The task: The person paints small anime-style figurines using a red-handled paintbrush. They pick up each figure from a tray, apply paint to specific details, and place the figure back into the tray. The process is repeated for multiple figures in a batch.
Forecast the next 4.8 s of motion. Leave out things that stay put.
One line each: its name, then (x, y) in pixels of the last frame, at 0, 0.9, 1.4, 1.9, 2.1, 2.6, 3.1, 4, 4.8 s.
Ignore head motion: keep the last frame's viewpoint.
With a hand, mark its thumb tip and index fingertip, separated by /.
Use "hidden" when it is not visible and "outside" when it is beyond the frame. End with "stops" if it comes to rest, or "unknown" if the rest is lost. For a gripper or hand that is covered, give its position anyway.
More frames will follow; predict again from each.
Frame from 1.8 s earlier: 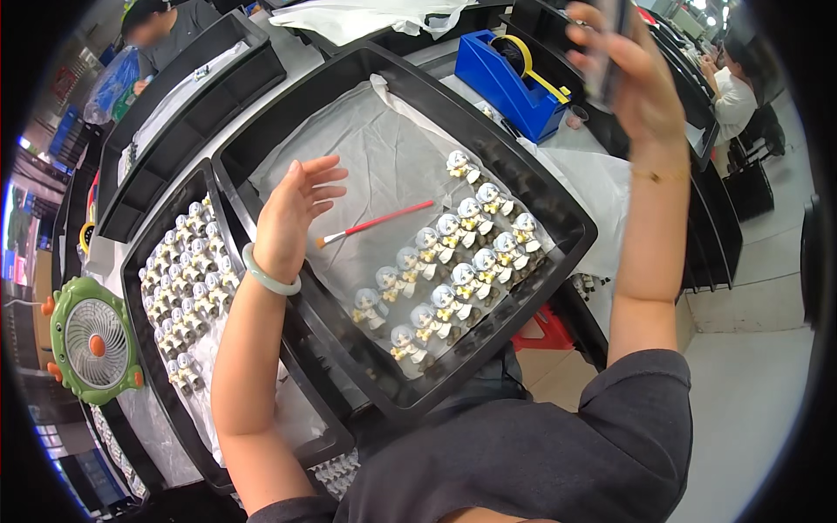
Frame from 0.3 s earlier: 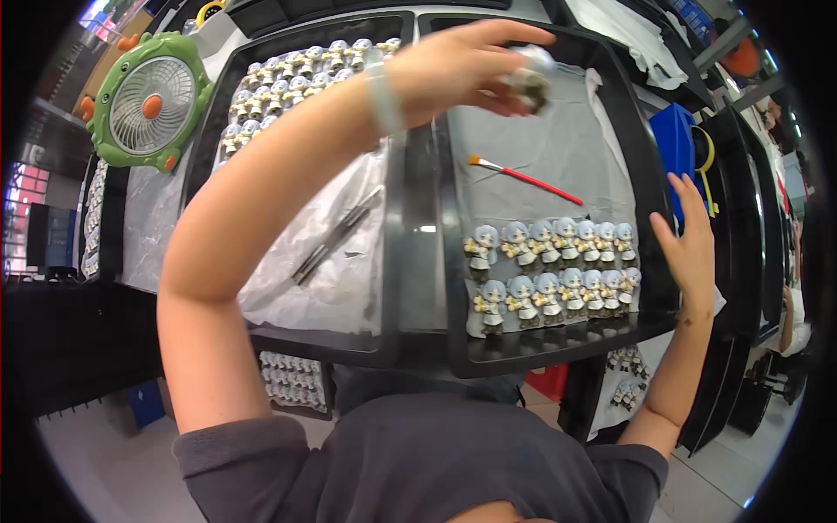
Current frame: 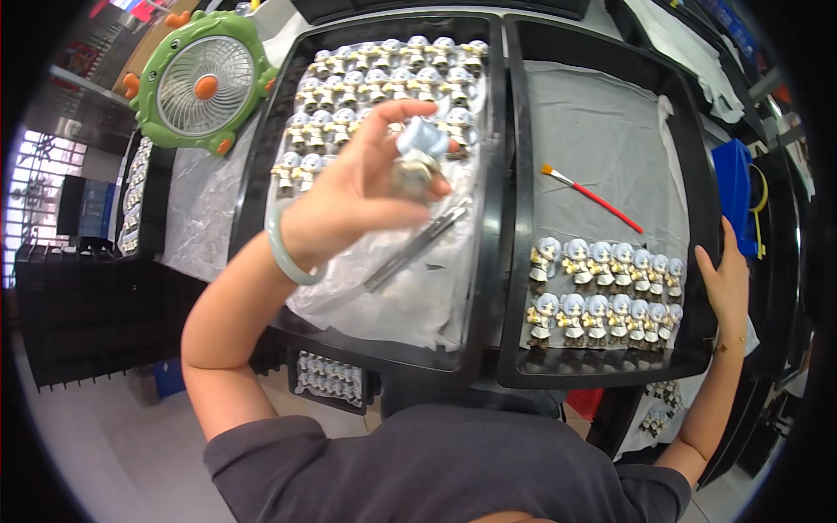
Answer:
red-handled paintbrush: (592, 197) (592, 197) (592, 197) (592, 197) (592, 197) (592, 197) (592, 197) (589, 198) (686, 171)
blue-haired anime figurine: (418, 158) (425, 197) (435, 202) (431, 217) (431, 219) (343, 114) (344, 176) (336, 170) (336, 170)
blue-haired anime figurine: (544, 260) (544, 260) (544, 260) (544, 260) (544, 260) (544, 260) (544, 260) (544, 260) (541, 216)
left hand: (422, 217)/(437, 105) (419, 239)/(434, 154) (429, 248)/(442, 157) (430, 260)/(428, 185) (429, 259)/(428, 184) (354, 151)/(341, 94) (337, 205)/(339, 152) (498, 231)/(530, 203) (537, 219)/(547, 149)
right hand: (706, 249)/(727, 218) (596, 232)/(593, 182) (598, 233)/(593, 183) unknown

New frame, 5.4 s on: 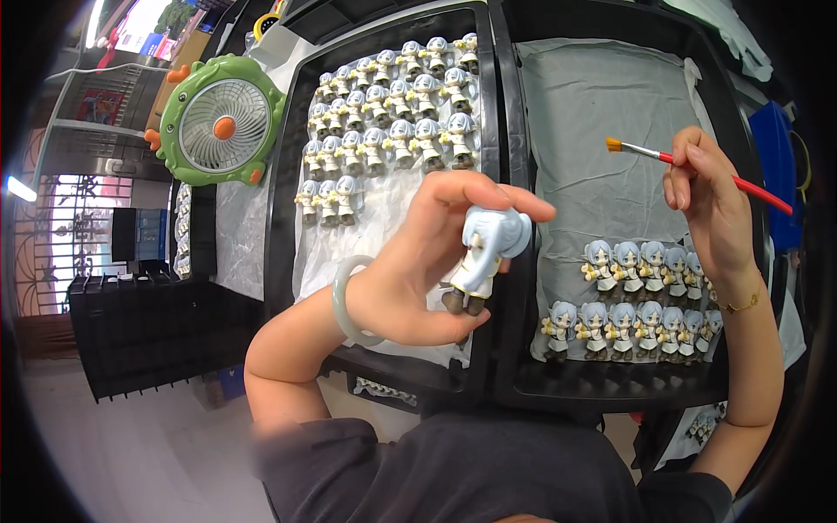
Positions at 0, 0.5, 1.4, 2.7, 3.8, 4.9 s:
red-handled paintbrush: (700, 171) (699, 170) (697, 171) (718, 172) (703, 181) (702, 181)
blue-haired anime figurine: (483, 259) (493, 256) (336, 133) (371, 196) stops
blue-haired anime figurine: (599, 265) (599, 265) (599, 265) (600, 253) (511, 271) (399, 193)
left hand: (481, 318)/(511, 196) (481, 297)/(499, 206) (350, 172)/(337, 111) (592, 235)/(608, 197) (498, 306)/(519, 220) (390, 223)/(403, 162)

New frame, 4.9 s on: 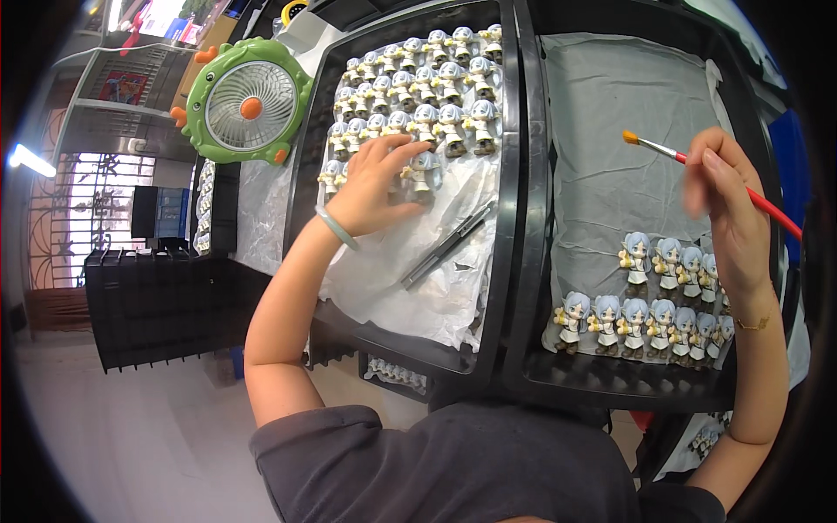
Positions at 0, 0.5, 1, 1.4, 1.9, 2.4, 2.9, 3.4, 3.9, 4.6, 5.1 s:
red-handled paintbrush: (717, 175) (733, 169) (733, 182) (723, 177) (718, 176) (712, 175) (717, 177) (757, 167) (725, 162) (703, 165) (695, 170)
blue-haired anime figurine: (636, 259) (642, 277) (559, 231) (507, 279) (522, 284) (513, 276) (443, 182) hidden hidden hidden hidden
blue-haired anime figurine: (667, 264) (667, 264) (667, 264) (667, 264) (667, 264) (667, 264) (667, 264) (667, 264) (638, 203) (495, 257) (507, 276)
left hand: (411, 206)/(427, 146) (637, 254)/(640, 229) (556, 211)/(588, 186) (469, 348)/(544, 221) (503, 328)/(557, 232) (504, 315)/(536, 214) (435, 205)/(454, 144) (628, 229)/(653, 200) (617, 212)/(631, 184) (480, 329)/(490, 182) (486, 346)/(507, 210)
right hand: (711, 151)/(691, 169) (712, 137)/(694, 148) (709, 146)/(688, 162) (705, 146)/(685, 162) (704, 149)/(683, 165) (700, 152)/(683, 166) (704, 152)/(686, 167) (725, 118)/(706, 115) (706, 128)/(695, 138) (674, 136)/(665, 150) (668, 144)/(654, 152)

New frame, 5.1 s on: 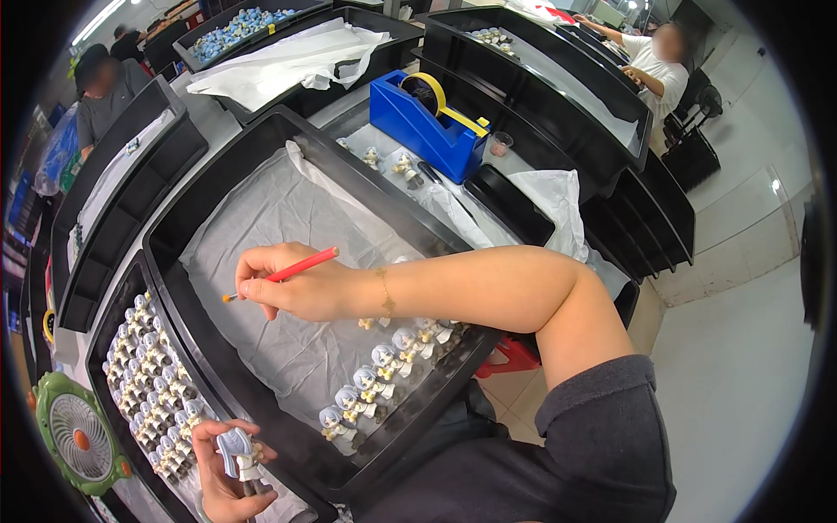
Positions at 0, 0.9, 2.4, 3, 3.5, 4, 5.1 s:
red-handled paintbrush: (281, 275) (279, 287) (278, 294) (305, 212) hidden hidden (290, 266)
blue-haired anime figurine: (242, 459) (246, 461) hidden (248, 466) (247, 462) (243, 461) (284, 387)
right hand: (244, 291)/(250, 299) (248, 303)/(247, 308) (248, 311)/(249, 314) (251, 201)/(236, 234) unknown

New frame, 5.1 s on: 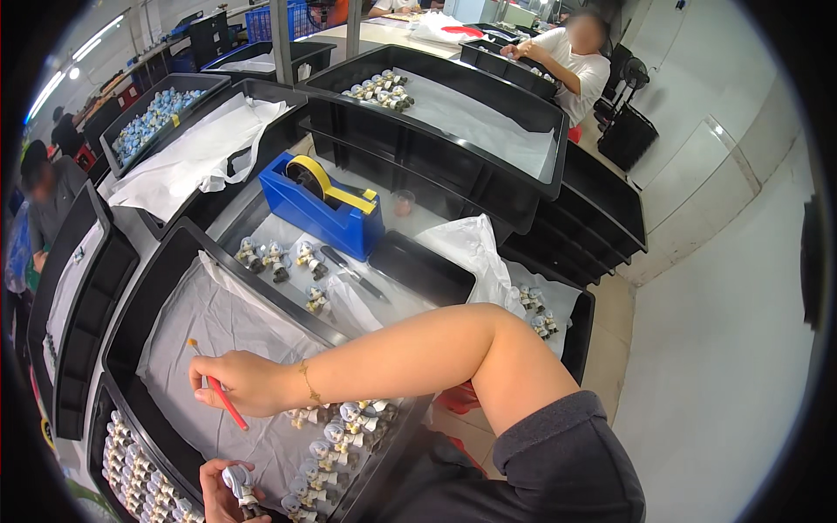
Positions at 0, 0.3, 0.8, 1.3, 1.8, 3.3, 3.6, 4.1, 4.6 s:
red-handled paintbrush: (217, 387) (217, 387) (218, 383) (218, 381) (219, 382) (220, 383) (220, 383) (220, 382) (225, 372)
right hand: (201, 399)/(205, 388) (203, 399)/(207, 388) (203, 395)/(208, 384) (204, 394)/(209, 383) (203, 394)/(209, 385) (203, 395)/(209, 386) (203, 395)/(209, 386) (203, 394)/(208, 385) (207, 383)/(213, 376)

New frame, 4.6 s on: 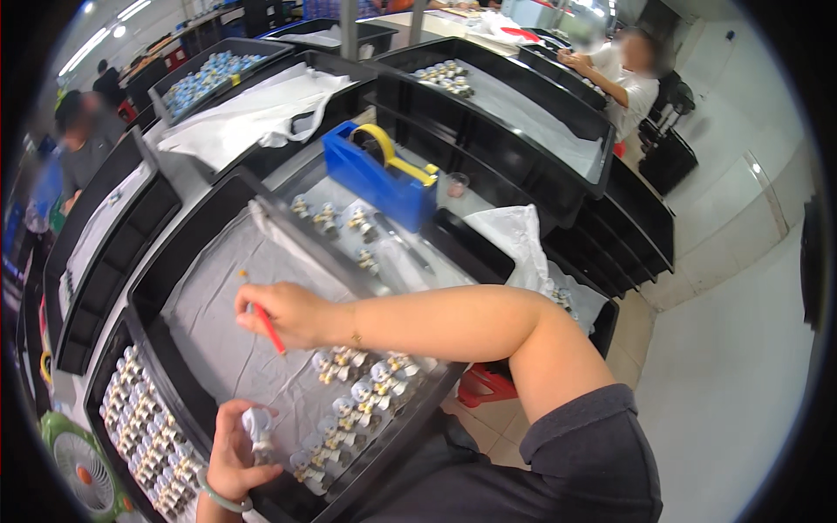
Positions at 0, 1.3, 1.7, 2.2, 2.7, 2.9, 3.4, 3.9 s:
red-handled paintbrush: (262, 314) (223, 398) (219, 381) (241, 367) (218, 377) (215, 398) (220, 426) (217, 415)
blue-haired anime figurine: (259, 435) (191, 471) (203, 454) hidden hidden hidden hidden hidden
black pen-shaped tool: hidden hidden (229, 502) (228, 487) (160, 503) (172, 449) (226, 323) (226, 323)
left hand: (283, 475)/(253, 406) (218, 486)/(165, 452) (212, 469)/(187, 435) (236, 501)/(219, 496) (171, 503)/(158, 484) (183, 406)/(179, 388) (292, 383)/(303, 359) (292, 365)/(294, 324)
right hand: (241, 322)/(247, 316) (215, 401)/(218, 395) (207, 382)/(208, 378) (199, 388)/(197, 386) (175, 391)/(168, 376) (185, 405)/(164, 385) (204, 442)/(180, 418) (204, 419)/(183, 402)

